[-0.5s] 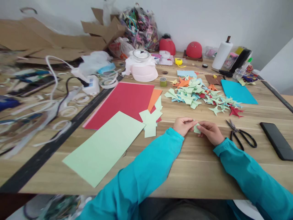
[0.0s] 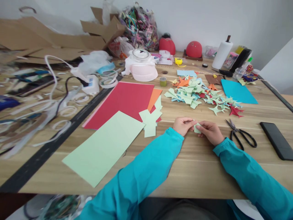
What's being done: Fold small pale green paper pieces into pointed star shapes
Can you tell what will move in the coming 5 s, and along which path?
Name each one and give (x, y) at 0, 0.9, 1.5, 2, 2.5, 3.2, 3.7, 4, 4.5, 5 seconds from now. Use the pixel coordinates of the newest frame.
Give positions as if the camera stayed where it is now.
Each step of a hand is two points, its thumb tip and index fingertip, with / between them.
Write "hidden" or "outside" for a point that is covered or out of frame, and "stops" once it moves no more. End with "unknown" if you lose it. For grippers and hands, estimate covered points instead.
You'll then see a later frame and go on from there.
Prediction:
small pale green folded paper: (197, 128) (198, 130) (197, 128) (197, 129) (197, 130) (197, 131) (199, 133) (198, 136) (199, 135) (197, 134)
left hand: (199, 122)/(197, 122) (202, 124)/(198, 125) (200, 122)/(197, 123) (198, 121)/(195, 125) (201, 124)/(197, 126) (201, 124)/(195, 127) (202, 124)/(198, 127) (203, 127)/(197, 131) (202, 125)/(199, 130) (204, 126)/(197, 129)
right hand: (197, 127)/(195, 128) (198, 126)/(197, 131) (200, 124)/(197, 129) (200, 126)/(197, 130) (200, 127)/(197, 131) (200, 128)/(198, 131) (201, 127)/(200, 138) (196, 132)/(196, 139) (197, 132)/(202, 140) (197, 131)/(203, 140)

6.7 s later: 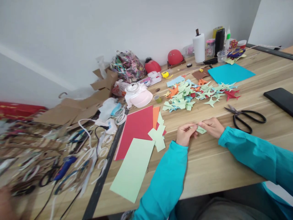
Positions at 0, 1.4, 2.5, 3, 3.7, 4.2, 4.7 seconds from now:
small pale green folded paper: (201, 130) (202, 128) (201, 124) (201, 123) (196, 126) stops
left hand: (197, 127)/(197, 127) (198, 126)/(198, 129) (203, 131)/(203, 135) (201, 128)/(198, 138) (195, 125)/(193, 123) (196, 125)/(194, 121) (196, 126)/(196, 122)
right hand: (199, 124)/(202, 133) (198, 121)/(205, 128) (196, 128)/(201, 135) (197, 122)/(203, 128) (197, 125)/(199, 126) (197, 124)/(197, 120) (197, 125)/(198, 122)

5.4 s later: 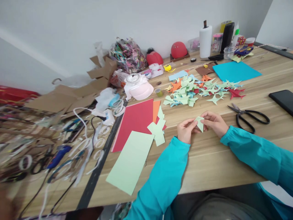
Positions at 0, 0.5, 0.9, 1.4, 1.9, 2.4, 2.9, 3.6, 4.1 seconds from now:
small pale green folded paper: (200, 123) (200, 124) (201, 125) (200, 125) (199, 125) (199, 125) (200, 126) (203, 131) (205, 130)
left hand: (198, 121)/(197, 119) (198, 122)/(197, 119) (198, 122)/(198, 118) (201, 122)/(201, 122) (200, 123)/(199, 122) (198, 120)/(199, 124) (200, 123)/(200, 124) (201, 126)/(201, 128) (202, 126)/(202, 128)
right hand: (201, 120)/(201, 119) (201, 122)/(200, 118) (202, 122)/(203, 121) (201, 121)/(200, 120) (200, 121)/(201, 123) (200, 122)/(202, 123) (201, 121)/(203, 124) (199, 123)/(201, 132) (202, 121)/(211, 132)

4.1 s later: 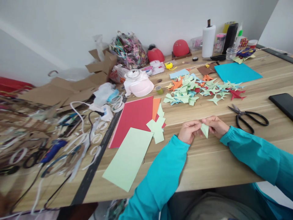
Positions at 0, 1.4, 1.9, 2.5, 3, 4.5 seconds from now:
small pale green folded paper: (205, 130) (197, 120) (199, 121) (200, 121) (199, 122) (200, 125)
left hand: (202, 125)/(203, 127) (200, 122)/(196, 120) (197, 120)/(198, 118) (200, 122)/(199, 119) (199, 121)/(197, 119) (198, 119)/(199, 119)
right hand: (202, 120)/(211, 131) (201, 118)/(204, 126) (201, 120)/(203, 126) (200, 121)/(200, 119) (201, 121)/(199, 117) (202, 122)/(199, 122)

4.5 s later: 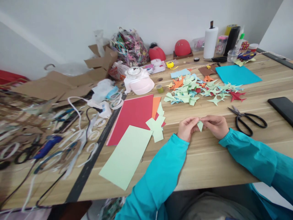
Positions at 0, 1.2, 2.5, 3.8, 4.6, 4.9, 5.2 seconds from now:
left hand: (198, 119)/(199, 119) (198, 120)/(198, 121) (199, 122)/(200, 124) (197, 118)/(196, 119) (199, 121)/(198, 123) (196, 118)/(196, 113) (201, 123)/(202, 118)
right hand: (202, 122)/(199, 122) (202, 120)/(202, 124) (202, 121)/(204, 126) (199, 125)/(200, 121) (200, 123)/(202, 120) stops

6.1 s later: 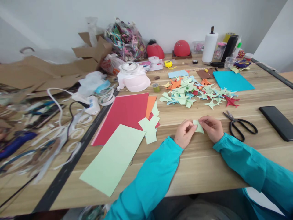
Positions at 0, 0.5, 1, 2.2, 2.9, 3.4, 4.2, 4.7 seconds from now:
small pale green folded paper: (198, 126) (197, 126) (196, 127) (193, 132) (198, 127) (197, 126) stops
left hand: (197, 126)/(194, 131) (193, 127)/(195, 127) (192, 127)/(196, 127) (190, 125)/(194, 126) (198, 129)/(196, 127) (195, 125)/(194, 124) (198, 126)/(196, 121) (199, 129)/(197, 120)
right hand: (200, 122)/(199, 122) (199, 122)/(197, 122) (199, 122)/(200, 127) (195, 130)/(194, 130) (199, 123)/(197, 123) (199, 122)/(197, 124) (199, 122)/(198, 122) (200, 120)/(199, 121)

